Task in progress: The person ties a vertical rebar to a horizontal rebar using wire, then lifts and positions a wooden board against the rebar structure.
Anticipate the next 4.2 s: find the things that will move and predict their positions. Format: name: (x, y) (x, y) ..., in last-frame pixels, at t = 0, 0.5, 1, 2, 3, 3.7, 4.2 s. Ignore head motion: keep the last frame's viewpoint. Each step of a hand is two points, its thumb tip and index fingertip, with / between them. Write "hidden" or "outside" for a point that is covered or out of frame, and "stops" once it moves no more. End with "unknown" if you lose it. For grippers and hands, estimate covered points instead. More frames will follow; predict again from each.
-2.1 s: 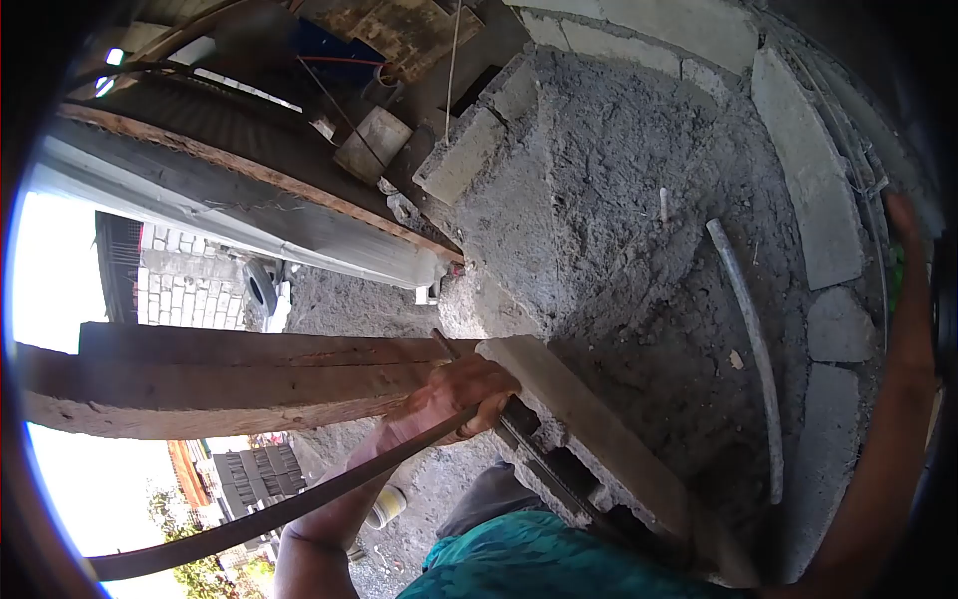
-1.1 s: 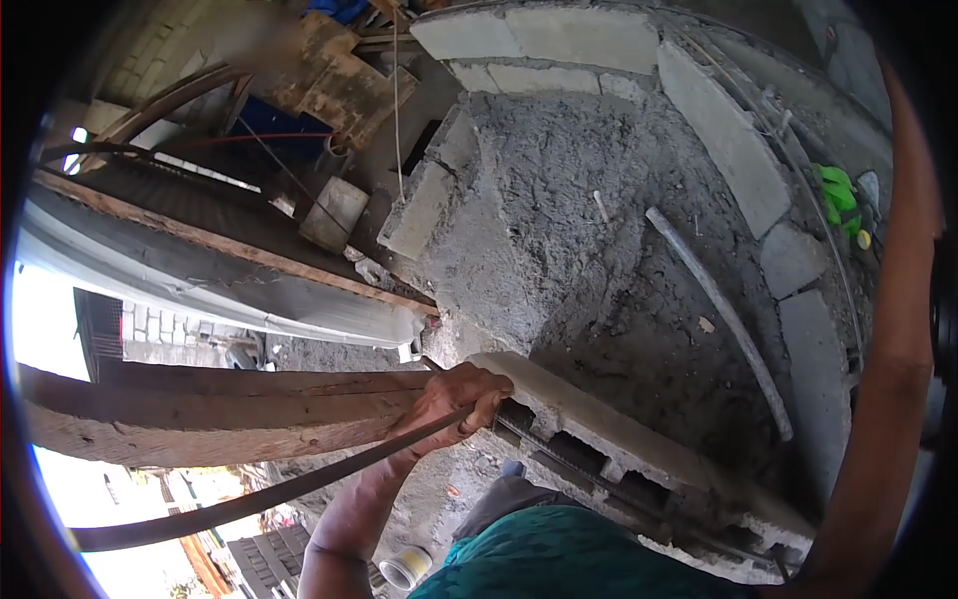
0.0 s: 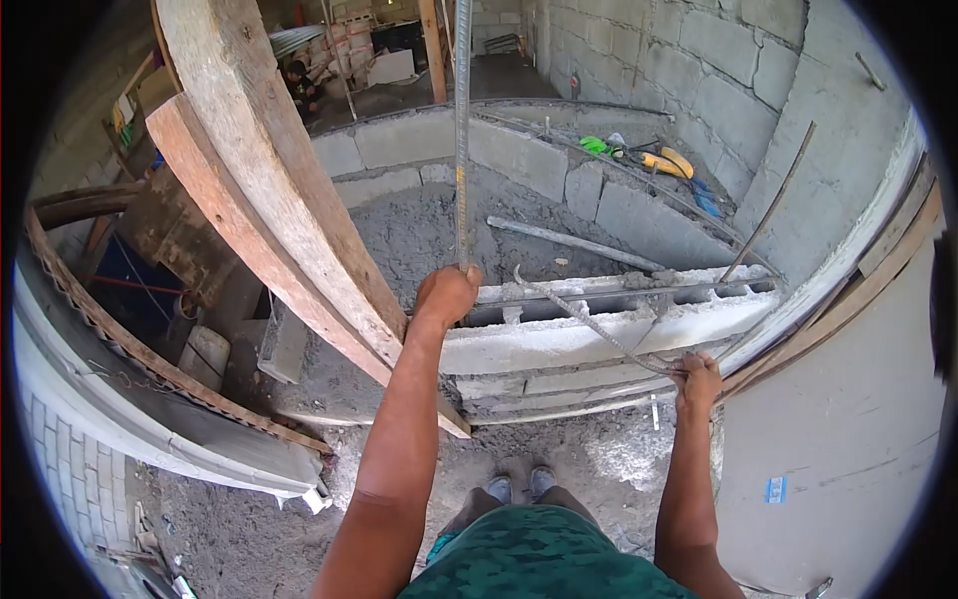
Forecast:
short hooked rebar bending tool: (602, 331) (567, 360) (552, 402) (539, 410) (503, 426) (529, 407) (514, 420)
long vertical rebar: (463, 90) (443, 76) (483, 80) (484, 78) (492, 92) (495, 89) (481, 103)
left hand: (475, 269)/(465, 285) (473, 274)/(466, 294) (476, 273)/(466, 283) (485, 308)/(461, 269) (483, 272)/(471, 269) (478, 275)/(471, 269) (491, 223)/(464, 216)
right hand: (691, 352)/(699, 351) (593, 434)/(604, 430) (607, 467)/(627, 453) (578, 483)/(610, 469) (519, 501)/(531, 506) (543, 492)/(569, 473) (522, 513)/(530, 496)

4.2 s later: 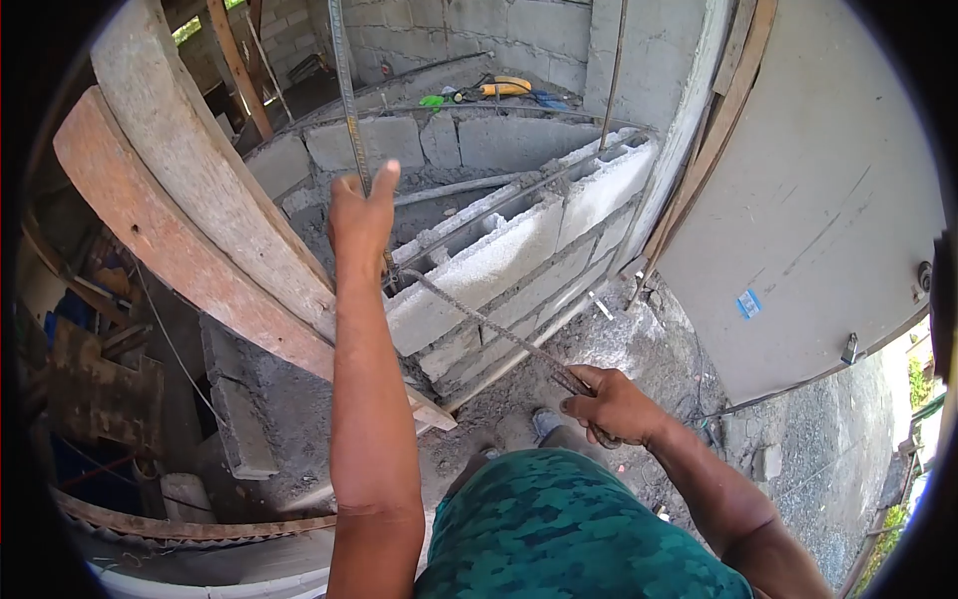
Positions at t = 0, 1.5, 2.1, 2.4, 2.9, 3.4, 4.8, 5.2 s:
short hooked rebar bending tool: (501, 331) (512, 298) (501, 305) (494, 311) (435, 376) (516, 272) (531, 270) (513, 302)
long vertical rebar: (343, 67) (347, 79) (345, 75) (348, 79) (350, 90) (350, 80) (351, 56) (349, 67)
left hand: (390, 162)/(358, 180) (381, 46)/(374, 78) (379, 46)/(370, 81) (381, 46)/(368, 83) (382, 47)/(367, 84) (376, 51)/(374, 67) stops
right hand: (569, 407)/(562, 392) (610, 323)/(611, 321) (598, 329)/(603, 325) (597, 339)/(606, 336) (506, 452)/(503, 462) (603, 296)/(627, 296) (623, 317)/(622, 295) (609, 344)/(615, 334)

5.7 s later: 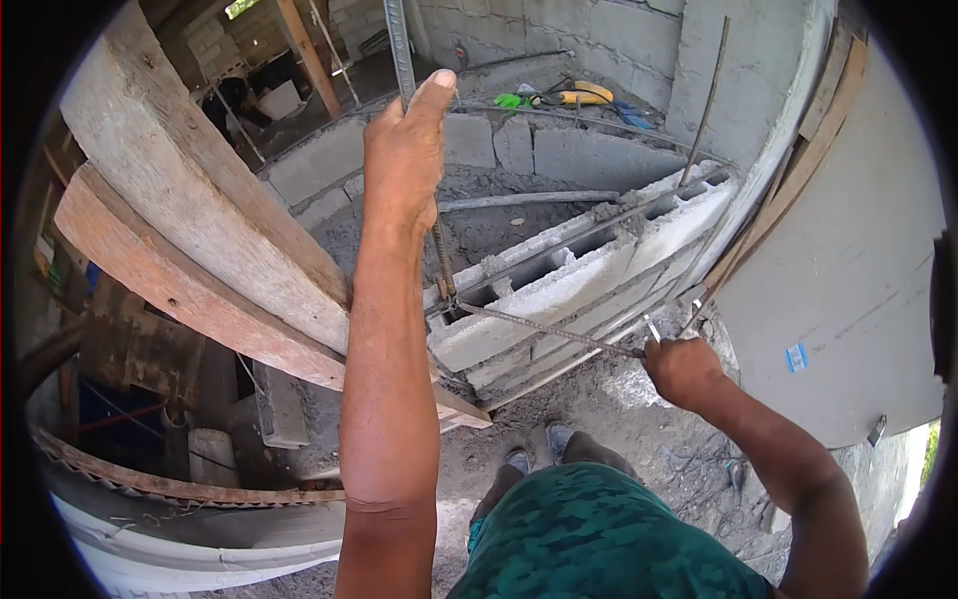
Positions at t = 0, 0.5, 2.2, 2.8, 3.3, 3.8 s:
short hooked rebar bending tool: (557, 331) (509, 391) (477, 213) stops
long vertical rebar: (410, 105) (417, 104) hidden (441, 79) (374, 66) outside
left hand: (445, 79)/(446, 105) (449, 70)/(434, 121) (354, 509)/(378, 485) (216, 343)/(229, 329) (185, 136)/(222, 128) unknown
right hand: (642, 366)/(658, 360) (595, 427)/(608, 428) unknown

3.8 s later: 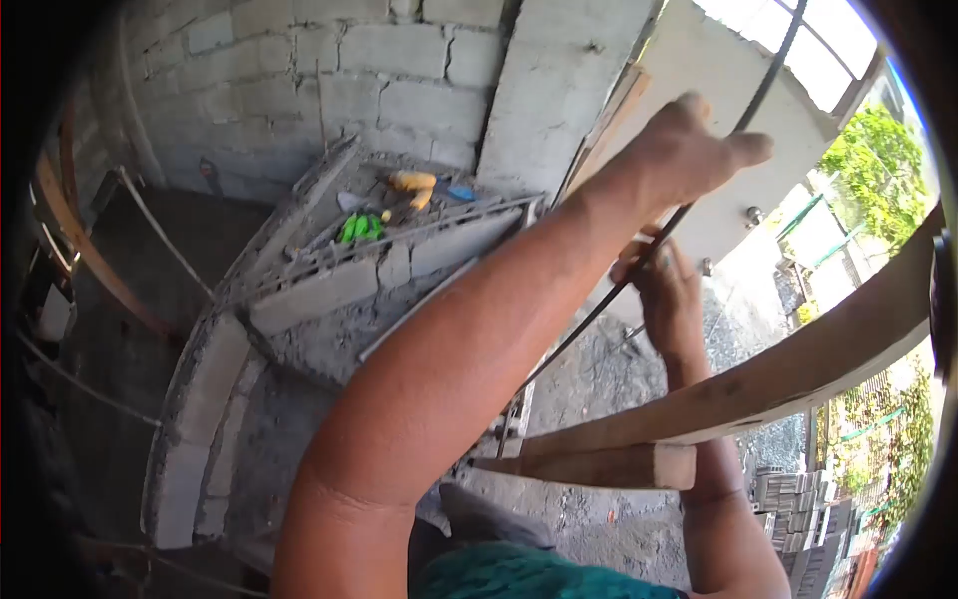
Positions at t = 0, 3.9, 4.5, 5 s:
long vertical rebar: (659, 240) (720, 198) (652, 288) (637, 313)
left hand: (759, 144)/(699, 118) (543, 379)/(525, 389) (533, 372)/(525, 387) (530, 372)/(523, 389)

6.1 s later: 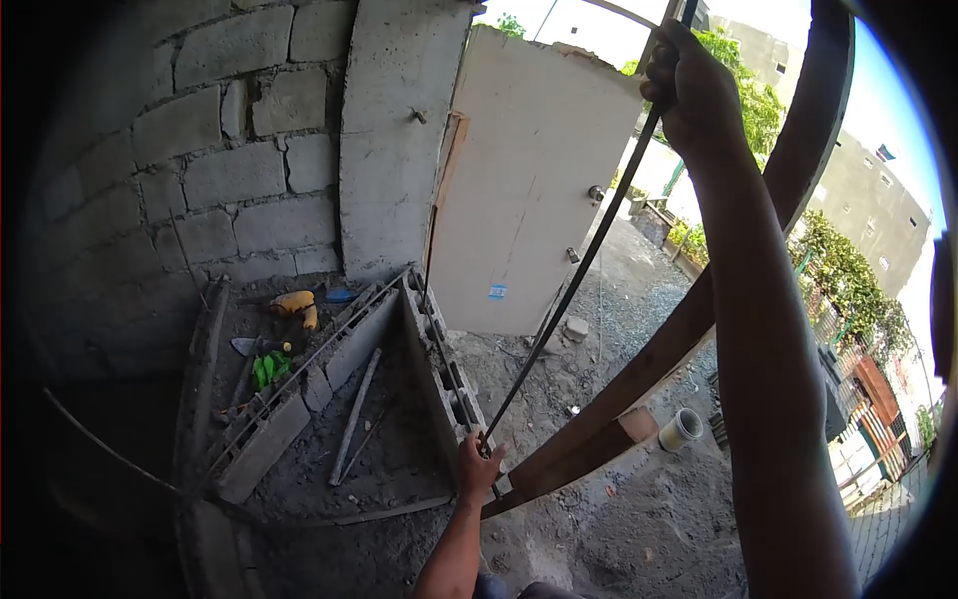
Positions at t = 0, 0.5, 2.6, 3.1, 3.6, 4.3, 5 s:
long vertical rebar: (606, 222) (617, 247) (612, 340) (617, 331) (622, 320) (678, 292) (617, 348)
left hand: (502, 448)/(478, 440) (458, 499)/(430, 486) (488, 420)/(489, 435) unknown
right hand: (664, 22)/(660, 35) (646, 10)/(636, 35) (829, 53)/(830, 70) unknown

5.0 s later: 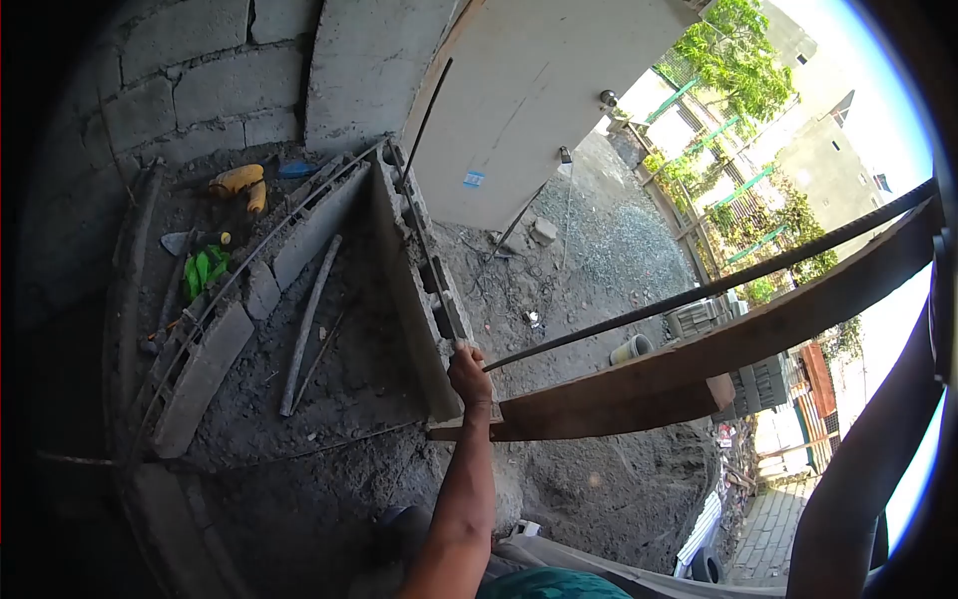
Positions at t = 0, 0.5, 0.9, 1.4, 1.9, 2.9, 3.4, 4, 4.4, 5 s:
long vertical rebar: (711, 289) (723, 273) (733, 258) (748, 235) (894, 157) (666, 314) (700, 271) (707, 207) (718, 150) (723, 150)

